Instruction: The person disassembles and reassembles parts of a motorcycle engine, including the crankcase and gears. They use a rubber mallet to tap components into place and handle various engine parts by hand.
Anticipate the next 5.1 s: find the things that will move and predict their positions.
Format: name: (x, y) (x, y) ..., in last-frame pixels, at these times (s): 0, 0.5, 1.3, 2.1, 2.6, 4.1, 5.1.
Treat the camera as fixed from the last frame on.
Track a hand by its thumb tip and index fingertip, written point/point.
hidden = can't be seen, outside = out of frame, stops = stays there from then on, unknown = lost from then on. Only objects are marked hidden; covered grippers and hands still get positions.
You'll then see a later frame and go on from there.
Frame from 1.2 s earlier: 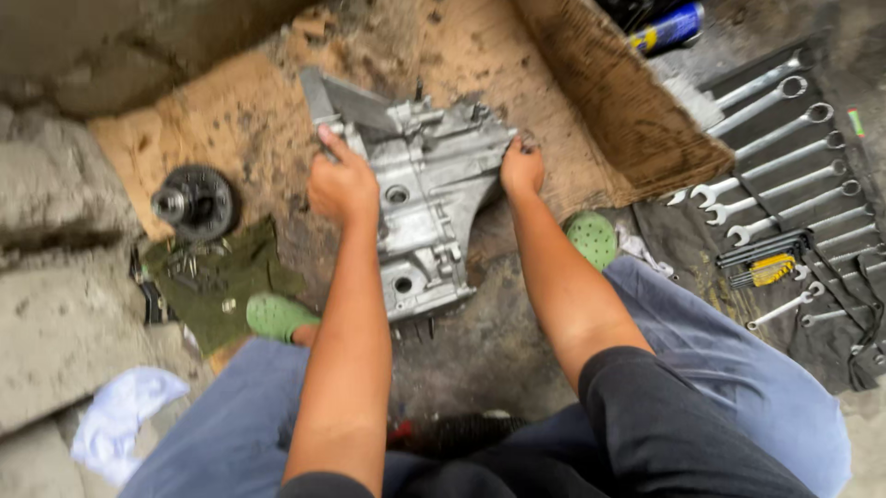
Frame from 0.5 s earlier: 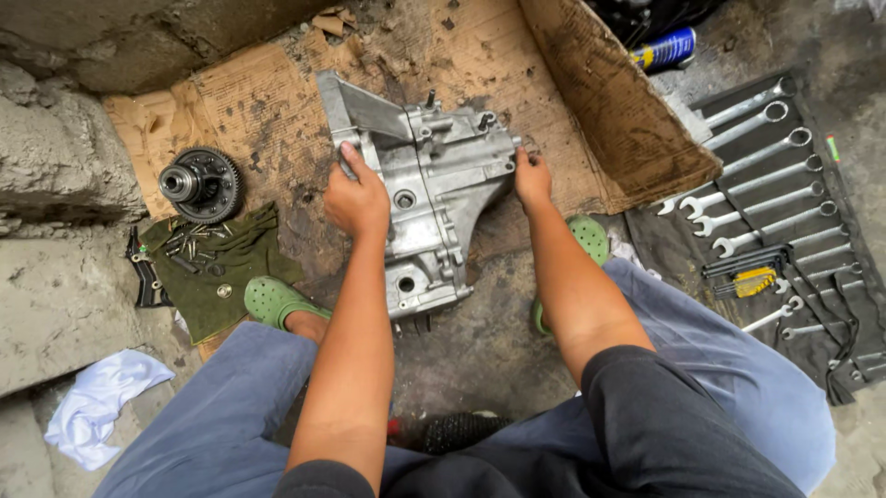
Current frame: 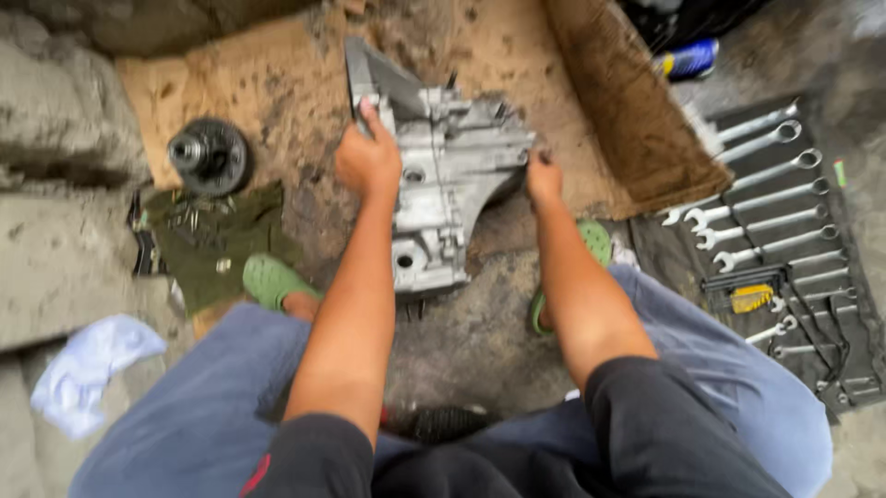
silver bell-housing crankcase half: (401, 177) (390, 172) (397, 173) (497, 132) (606, 142) (585, 191) (573, 202)
left hand: (366, 104)/(365, 139) (309, 199)/(328, 216) (387, 204)/(398, 212) (417, 165)/(390, 167) (516, 144)/(479, 128) (530, 101)/(532, 99) (492, 135)/(499, 118)
right hand: (535, 125)/(547, 130) (373, 162)/(413, 134) (366, 170)/(422, 106) (574, 130)/(611, 100) (728, 163)/(717, 181) (740, 246)/(688, 245) (728, 245)/(680, 259)

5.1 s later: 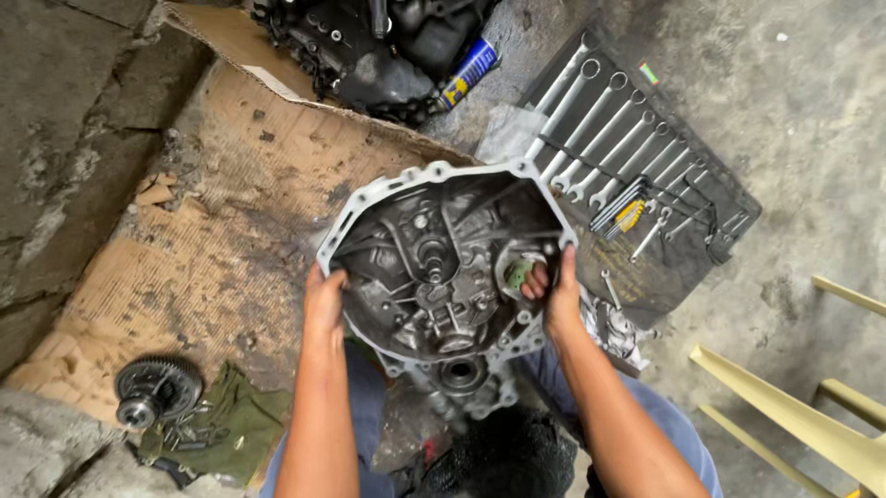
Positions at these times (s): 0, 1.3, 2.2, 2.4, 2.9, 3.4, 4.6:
silver bell-housing crankcase half: (446, 284) (446, 268) (423, 256) (421, 254) (426, 253) (425, 256) outside
left hand: (348, 267)/(343, 243) (389, 201)/(356, 198) (335, 192)/(322, 210) (313, 168)/(339, 194) (315, 171)/(347, 209) (292, 176)/(327, 208) outside
right hand: (574, 249)/(549, 272) (564, 332)/(547, 337) (598, 325)/(572, 332) (599, 332)/(569, 337) (613, 329)/(592, 349) (619, 329)/(604, 351) (529, 456)/(525, 496)

